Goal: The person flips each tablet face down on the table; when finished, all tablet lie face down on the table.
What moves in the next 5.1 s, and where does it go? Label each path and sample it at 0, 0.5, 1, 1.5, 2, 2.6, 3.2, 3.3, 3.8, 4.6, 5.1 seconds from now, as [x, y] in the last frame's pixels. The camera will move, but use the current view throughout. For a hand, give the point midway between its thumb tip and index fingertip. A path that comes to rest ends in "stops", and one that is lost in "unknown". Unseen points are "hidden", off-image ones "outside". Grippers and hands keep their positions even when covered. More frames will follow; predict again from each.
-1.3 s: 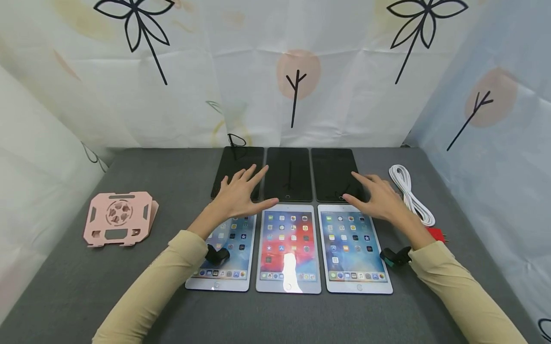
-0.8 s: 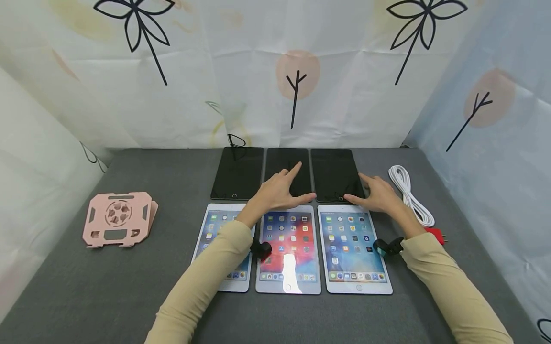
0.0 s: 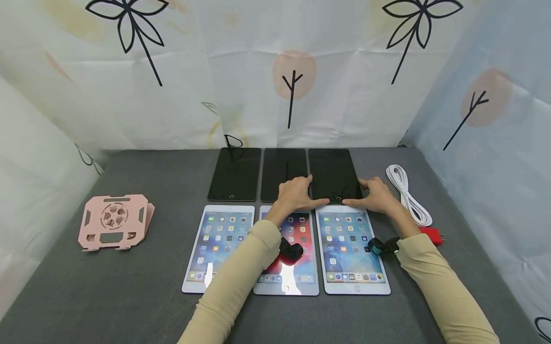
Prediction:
black and gray tablet: [334, 175] [334, 175] [333, 174] [335, 172] [338, 167] [344, 163] [346, 160] [346, 160] [344, 159] [336, 157] [331, 156]
left hand: [319, 188] [319, 188] [320, 187] [321, 187] [325, 187] [335, 188] [341, 187] [341, 187] [340, 187] [340, 159] [333, 162]
right hand: [352, 190] [350, 190] [352, 187] [353, 183] [358, 176] [362, 169] [361, 166] [359, 166] [355, 166] [341, 170] [333, 183]

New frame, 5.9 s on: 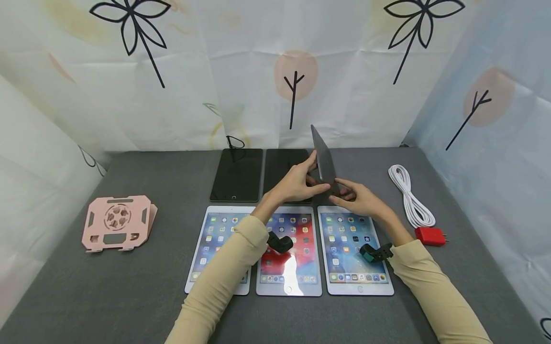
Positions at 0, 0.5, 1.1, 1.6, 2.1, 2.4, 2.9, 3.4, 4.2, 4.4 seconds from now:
black and gray tablet: [325, 161] [334, 168] [337, 172] stops
left hand: [321, 167] [322, 175] [322, 183] [321, 186] [321, 187] [320, 187] [320, 187] [318, 191] [267, 184] [265, 185]
right hand: [333, 190] [346, 191] [353, 193] [355, 191] [355, 191] [355, 191] [354, 191] [340, 187] [305, 187] [304, 190]

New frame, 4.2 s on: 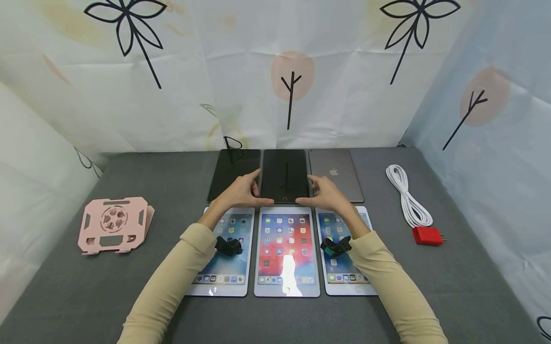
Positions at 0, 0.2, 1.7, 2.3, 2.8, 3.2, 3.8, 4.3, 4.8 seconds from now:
black and gray tablet: [285, 176] [285, 176] [288, 171] [297, 167] [304, 164] [308, 161] [314, 159] stops
left hand: [264, 185] [262, 185] [270, 189] [282, 189] [291, 188] [299, 188] [308, 188] stops
right hand: [303, 188] [302, 191] [300, 181] [310, 175] [315, 172] [318, 169] stops

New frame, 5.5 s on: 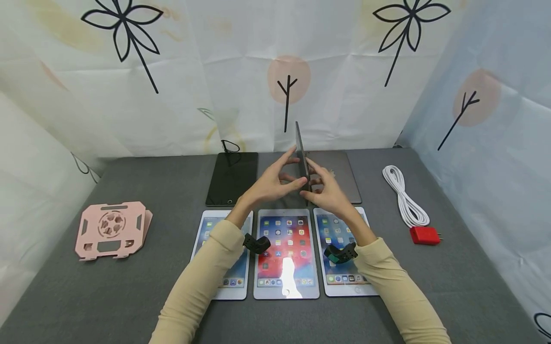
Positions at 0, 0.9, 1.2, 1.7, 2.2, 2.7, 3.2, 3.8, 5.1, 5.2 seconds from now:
black and gray tablet: [303, 159] [287, 167] [284, 172] [282, 176] stops
left hand: [299, 163] [279, 170] [272, 174] [267, 182] [267, 181] [267, 184] [271, 192] [267, 189] stops
right hand: [303, 175] [295, 193] stops

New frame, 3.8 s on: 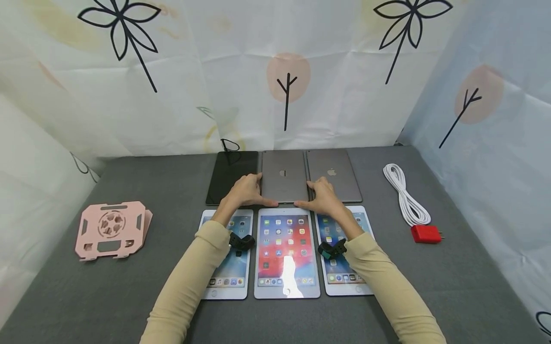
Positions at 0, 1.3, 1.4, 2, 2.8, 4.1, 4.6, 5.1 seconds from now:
black and gray tablet: [232, 177] [232, 177] [232, 177] [232, 177] [232, 177] [232, 174] [236, 173] [248, 170]
left hand: [267, 188] [267, 190] [267, 190] [249, 188] [214, 188] [213, 183] [216, 186] [229, 185]
right hand: [301, 193] [301, 192] [300, 192] [278, 190] [249, 195] [250, 188] [253, 185] [264, 178]

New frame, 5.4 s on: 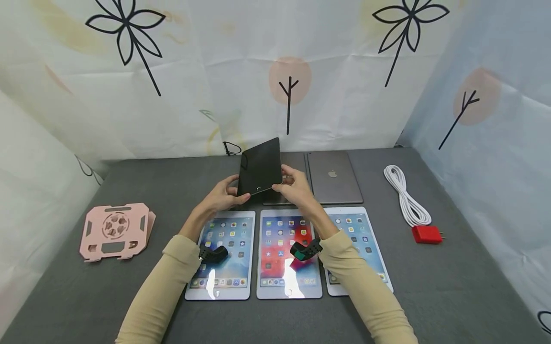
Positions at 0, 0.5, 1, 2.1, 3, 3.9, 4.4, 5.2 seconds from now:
black and gray tablet: [260, 169] [272, 166] [268, 164] [258, 161] [245, 164] [233, 175] [235, 177] [236, 180]
left hand: [242, 185] [257, 187] [258, 190] [245, 178] [237, 169] [213, 184] [215, 189] [216, 194]
right hand: [275, 175] [283, 169] [275, 168] [252, 168] [248, 199] [250, 196] [252, 195] [252, 205]

